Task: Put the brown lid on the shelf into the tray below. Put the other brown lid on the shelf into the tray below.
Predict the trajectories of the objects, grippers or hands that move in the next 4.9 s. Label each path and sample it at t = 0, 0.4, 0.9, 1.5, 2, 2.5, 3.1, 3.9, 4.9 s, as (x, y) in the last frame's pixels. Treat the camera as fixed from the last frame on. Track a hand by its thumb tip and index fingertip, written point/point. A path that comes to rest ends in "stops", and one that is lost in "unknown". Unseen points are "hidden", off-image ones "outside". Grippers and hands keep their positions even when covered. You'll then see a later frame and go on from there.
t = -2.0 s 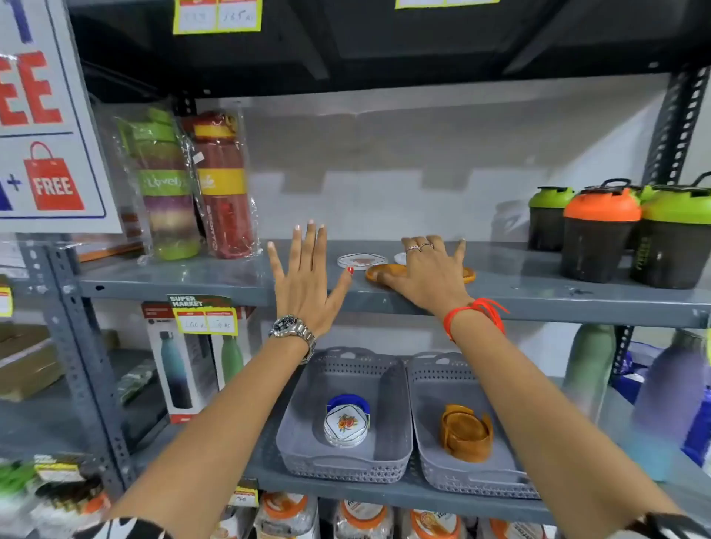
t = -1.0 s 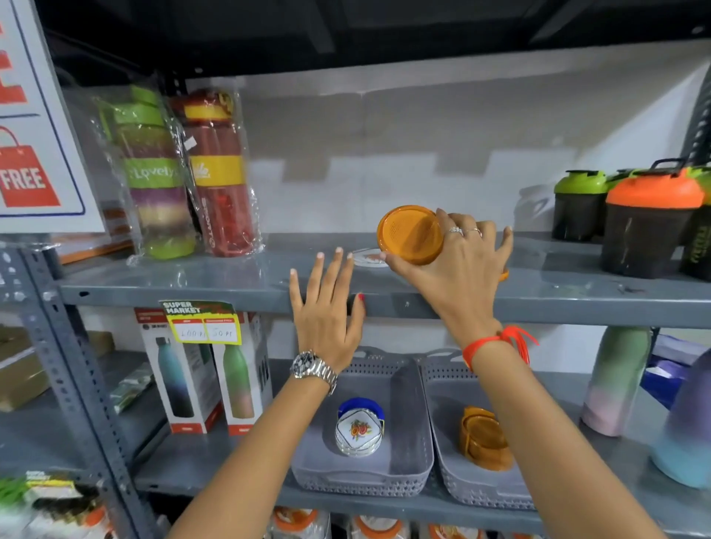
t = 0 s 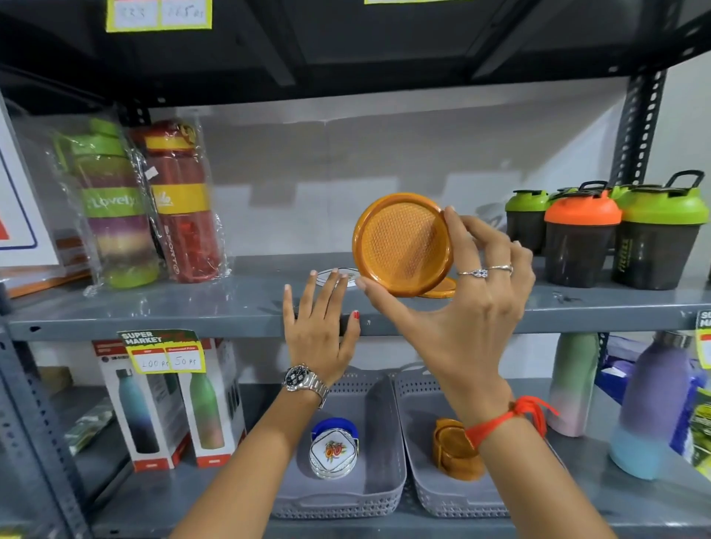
round brown lid: (403, 244) (406, 380) (456, 431) (450, 433) (450, 435) (450, 435) (450, 435) (450, 435) hidden
round brown lid: (442, 288) (442, 288) (442, 288) (442, 288) (442, 288) (422, 280) (397, 235) (397, 282) (450, 433)
right hand: (368, 272)/(447, 218) (384, 407)/(426, 353) (441, 434)/(475, 436) (440, 439)/(468, 445) (440, 317)/(445, 334) (405, 286)/(456, 277) (365, 257)/(435, 211) (364, 313)/(437, 240) (434, 435)/(470, 427)

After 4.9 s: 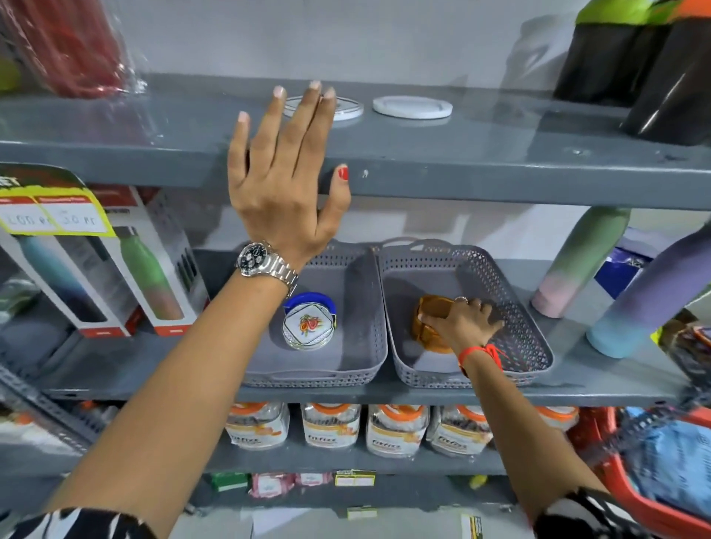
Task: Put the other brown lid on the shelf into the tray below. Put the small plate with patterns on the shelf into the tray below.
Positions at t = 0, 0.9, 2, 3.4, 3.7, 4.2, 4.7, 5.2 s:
small floral patterned plate: (327, 108) (327, 108) (287, 48) (300, 290) (300, 339) (296, 327) (297, 316) (277, 334)
left hand: (337, 154)/(321, 88) (335, 148)/(312, 70) (273, 148)/(219, 67) (270, 152)/(232, 84) (269, 149)/(228, 77) (272, 149)/(232, 79) (270, 145)/(235, 79) (271, 143)/(234, 71)
right hand: (419, 315)/(457, 307) (465, 183)/(452, 172) (270, 88)/(329, 58) (287, 342)/(322, 252) (285, 356)/(315, 338) (281, 345)/(317, 314) (284, 336)/(325, 287) (299, 290)/(304, 264)

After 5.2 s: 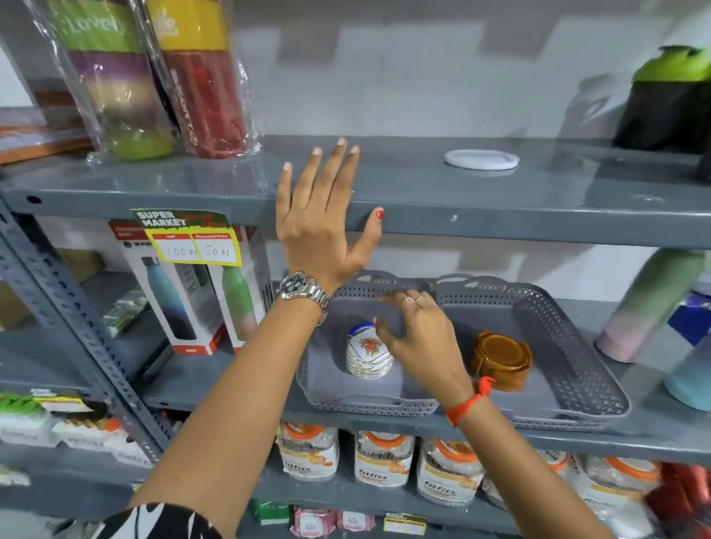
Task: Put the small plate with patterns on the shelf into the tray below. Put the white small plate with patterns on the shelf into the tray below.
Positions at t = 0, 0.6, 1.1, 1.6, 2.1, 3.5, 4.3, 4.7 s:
small white floral plate with lattice rim: (481, 159) (481, 159) (473, 161) (443, 111) (486, 69) (393, 334) (372, 358) (366, 349)
left hand: (374, 197)/(349, 146) (370, 197)/(347, 150) (371, 202)/(349, 157) stops
right hand: (377, 319)/(380, 296) (464, 139)/(490, 113) (439, 162)/(488, 159) (411, 155)/(466, 95) (436, 134)/(545, 40) (416, 318)/(381, 337) (376, 353)/(367, 354) (360, 365)/(359, 355)

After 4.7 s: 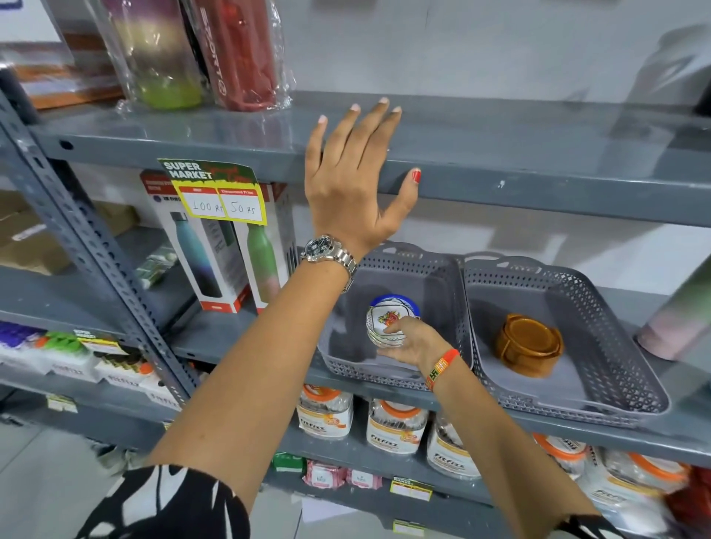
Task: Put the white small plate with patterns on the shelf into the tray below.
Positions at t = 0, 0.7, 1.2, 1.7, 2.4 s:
left hand: (410, 160)/(391, 108) (411, 159)/(392, 108) (390, 220)/(359, 162) (355, 275)/(378, 293) (431, 263)/(431, 265)
right hand: (382, 335)/(381, 325) (379, 340)/(398, 303) (381, 308)/(411, 296) (414, 299)/(407, 318) (518, 280)/(530, 278)

